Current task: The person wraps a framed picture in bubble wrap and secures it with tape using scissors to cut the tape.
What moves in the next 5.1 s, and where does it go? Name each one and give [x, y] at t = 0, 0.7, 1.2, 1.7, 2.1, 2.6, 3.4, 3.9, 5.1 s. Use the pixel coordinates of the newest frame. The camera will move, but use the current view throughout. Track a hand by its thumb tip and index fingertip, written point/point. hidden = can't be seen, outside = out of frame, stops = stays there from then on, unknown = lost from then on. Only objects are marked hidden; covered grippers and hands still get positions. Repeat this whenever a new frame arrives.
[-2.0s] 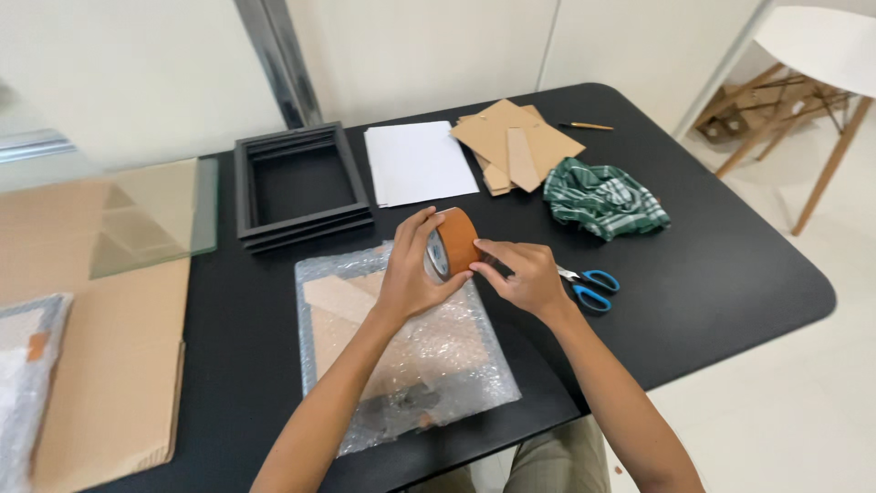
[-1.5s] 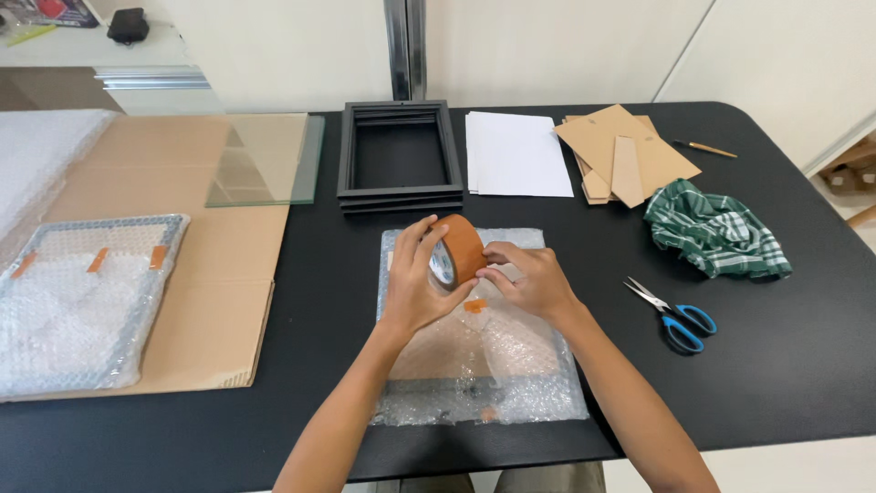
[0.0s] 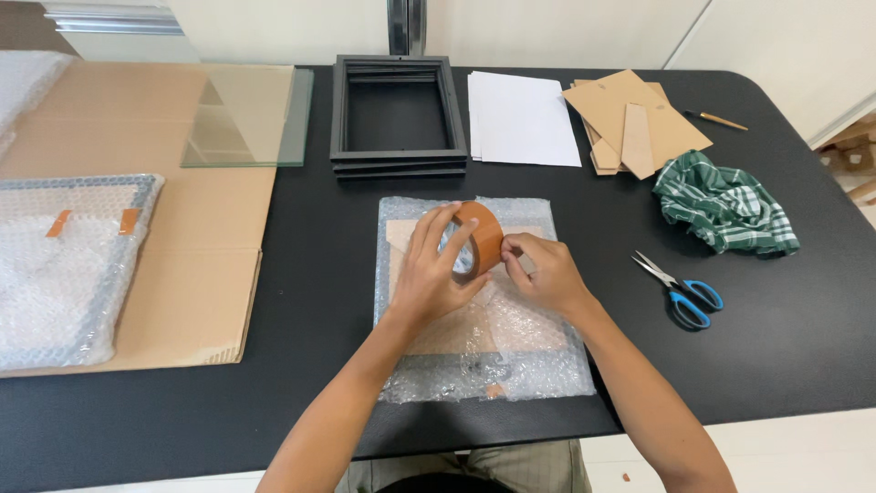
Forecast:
brown packing tape roll: [474, 240] [473, 238] [471, 237] [472, 239] [493, 252] [587, 279] [636, 292] stops
blue-handled scissors: [679, 289] [679, 289] [679, 289] [679, 289] [679, 289] [679, 289] [680, 291] [752, 301] [697, 290]
left hand: [494, 269]/[479, 222] [492, 268]/[473, 219] [492, 265]/[467, 213] [495, 266]/[467, 215] [506, 275]/[479, 217] [608, 248]/[618, 240] [673, 271]/[672, 272] [665, 300]/[678, 271] [658, 305]/[676, 274]
right hand: [506, 254]/[502, 251] [501, 250]/[500, 248] [491, 255]/[503, 250] [497, 244]/[495, 243] [521, 249]/[520, 246] [624, 244]/[626, 247] [695, 318]/[716, 298] [762, 337]/[768, 312] [726, 323]/[719, 300]

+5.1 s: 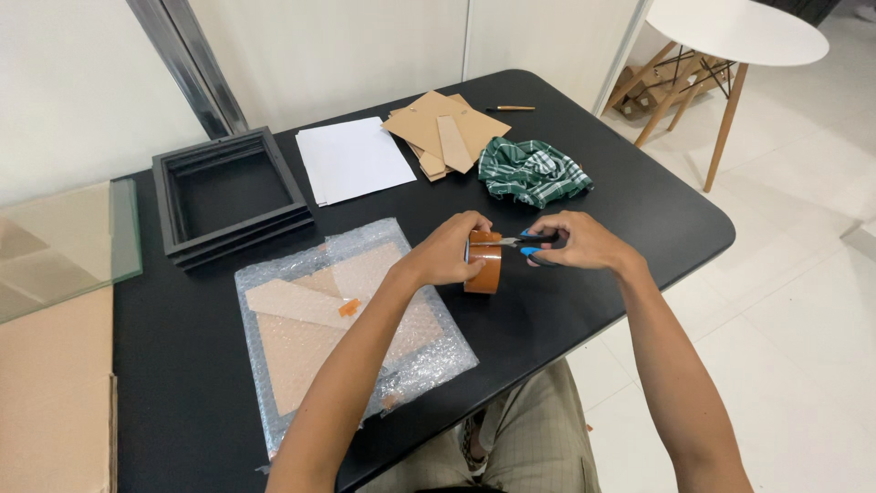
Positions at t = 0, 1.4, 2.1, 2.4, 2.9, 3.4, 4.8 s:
brown packing tape roll: [482, 262] [477, 264] [468, 239] stops
blue-handled scissors: [521, 242] [544, 258] stops
short strip of brown tape: hidden [471, 206] [342, 250] [319, 256] [326, 239] [320, 261] [334, 253]
left hand: [483, 265]/[486, 236] [487, 279]/[466, 209] [322, 272]/[342, 245] [307, 275]/[322, 250] [291, 271]/[298, 247] [349, 306]/[346, 289] [326, 257]/[325, 257]
right hand: [534, 258]/[526, 243] [484, 268]/[482, 255] [363, 245]/[362, 230] [334, 247]/[332, 232] [339, 236]/[336, 235] [336, 256]/[329, 254] [341, 248]/[339, 245]

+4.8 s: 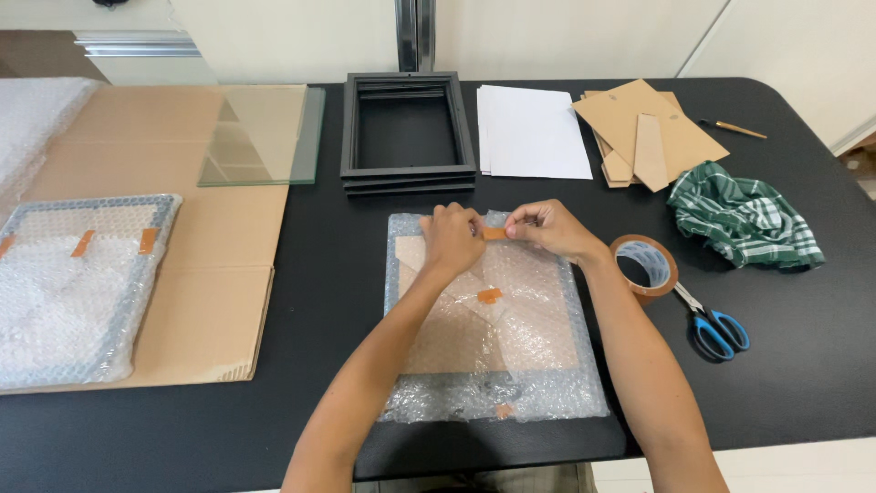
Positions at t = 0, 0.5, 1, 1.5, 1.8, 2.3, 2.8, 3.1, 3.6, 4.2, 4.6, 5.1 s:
brown packing tape roll: [639, 270] [639, 270] [639, 270] [639, 270] [639, 270] [639, 270] [638, 274] [631, 275] [643, 289] stops
short strip of brown tape: [494, 234] [484, 238] [482, 239] [485, 240] [474, 241] [488, 241] stops
left hand: [479, 233]/[479, 232] [477, 233]/[480, 234] [479, 211]/[466, 220] [471, 240]/[466, 244] [465, 239]/[467, 220] [475, 270]/[486, 248] [590, 294]/[598, 261] [632, 290]/[625, 243] [646, 302]/[657, 275] [666, 272]/[656, 269] [678, 273]/[667, 259] [666, 271]/[664, 270]
right hand: [504, 232]/[503, 228] [489, 240]/[489, 235] [491, 239]/[491, 235] [496, 240]/[494, 224] [505, 248]/[485, 246] [523, 250]/[503, 246] [651, 309]/[641, 291] [644, 312]/[649, 293] [676, 285]/[681, 265] [685, 281]/[683, 286] [686, 275]/[682, 275] [731, 329]/[739, 319]

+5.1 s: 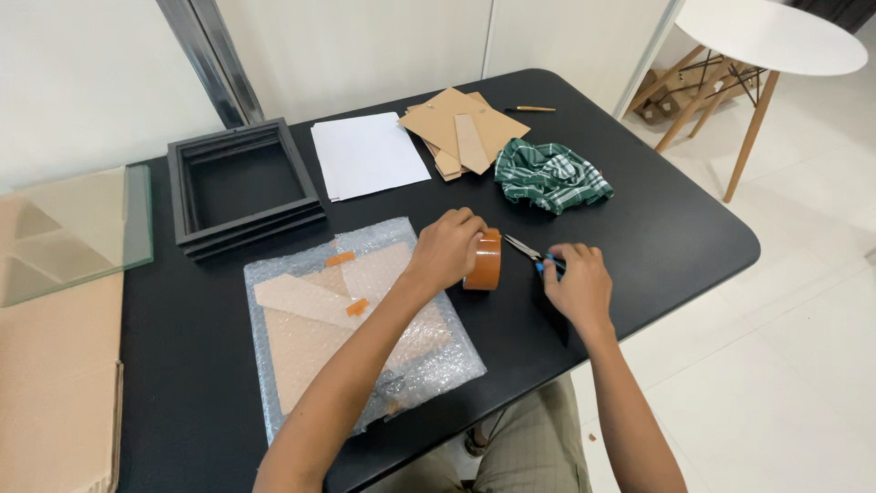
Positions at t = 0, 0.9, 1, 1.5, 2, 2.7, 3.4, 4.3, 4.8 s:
brown packing tape roll: [482, 260] [481, 264] [481, 263] [480, 267] [480, 265] [484, 269] [495, 283] [490, 292] [491, 294]
left hand: [481, 235]/[481, 235] [484, 265]/[483, 236] [482, 263]/[483, 237] [473, 256]/[485, 235] [483, 258]/[485, 237] [490, 244]/[491, 242] [500, 243]/[498, 241] [506, 292]/[501, 259] [505, 296]/[505, 252]
right hand: [548, 265]/[552, 255] [559, 279]/[555, 253] [556, 282]/[551, 252] [544, 269]/[538, 247] [545, 270]/[538, 241] [555, 283]/[550, 251] [555, 277]/[546, 250] [553, 289]/[545, 265] [557, 281]/[553, 257]

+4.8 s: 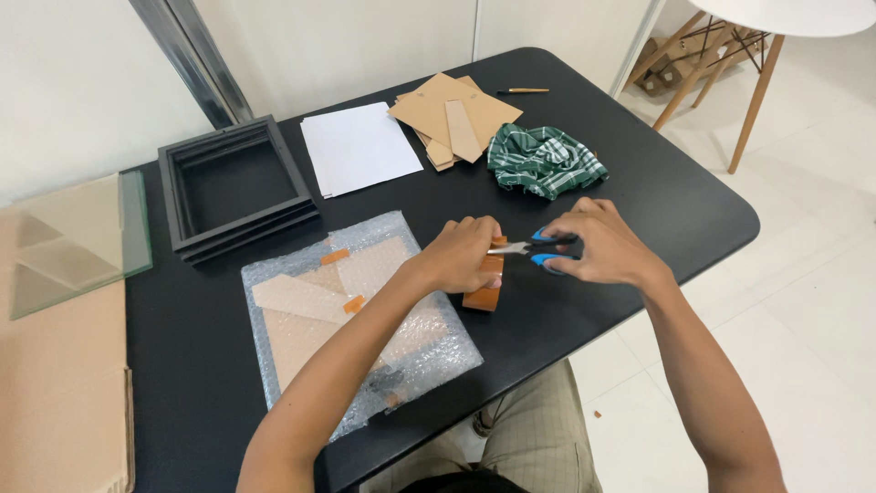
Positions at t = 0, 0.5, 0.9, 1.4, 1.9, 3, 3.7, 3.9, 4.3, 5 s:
brown packing tape roll: [483, 282] [478, 279] [465, 260] [448, 219] [434, 231] stops
short strip of brown tape: hidden [476, 209] [423, 205] [340, 261] [364, 278] [404, 314] [397, 319] [390, 324] [384, 334] [386, 332]
left hand: [497, 284]/[496, 240] [492, 291]/[479, 214] [454, 251]/[422, 200] [331, 275]/[333, 259] [343, 296]/[346, 275] [370, 355]/[386, 333] [378, 373]/[376, 362] [389, 390]/[380, 360] [405, 384]/[375, 364] [414, 398]/[389, 366]
right hand: [549, 267]/[544, 243] [545, 268]/[552, 247] [482, 237]/[469, 223] [463, 186]/[467, 175] [358, 278]/[350, 276] [397, 321]/[394, 319] [397, 330]/[397, 321] [396, 334]/[392, 325] [388, 345]/[385, 335] [392, 341]/[387, 331]

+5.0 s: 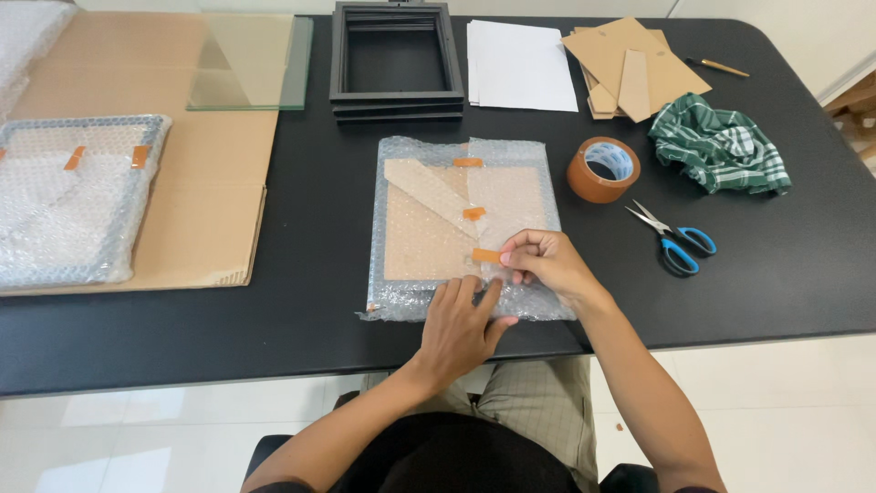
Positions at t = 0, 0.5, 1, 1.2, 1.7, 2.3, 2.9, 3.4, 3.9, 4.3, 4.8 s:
bubble-wrapped framed picture: [469, 229] [469, 229] [469, 229] [469, 229] [469, 229] [469, 229] [470, 230] [482, 181] [494, 104] [466, 197] [454, 214]
short strip of brown tape: [467, 162] [467, 162] [467, 162] [467, 162] [467, 162] [467, 162] [467, 162] [490, 101] [510, 91] hidden hidden
short strip of brown tape: [487, 256] [486, 251] [481, 273] [485, 275] [484, 276] [481, 275] [478, 274] [488, 230] [482, 175] hidden hidden
left hand: [515, 319]/[498, 282] [482, 299]/[492, 282] [484, 302]/[490, 289] [483, 296]/[492, 285] [485, 296]/[490, 285] [466, 307]/[481, 277] [381, 217]/[364, 205] [389, 179]/[382, 147] [376, 145]/[380, 115] [381, 186]/[377, 190] [368, 192]/[372, 197]
right hand: [505, 261]/[503, 251] [503, 256]/[501, 249] [498, 277]/[494, 264] [496, 275]/[494, 263] [496, 276]/[501, 272] [480, 307]/[484, 279] [551, 223]/[554, 222] [570, 174]/[568, 184] [582, 140]/[590, 119] [555, 179]/[556, 176] [549, 203]/[537, 198]

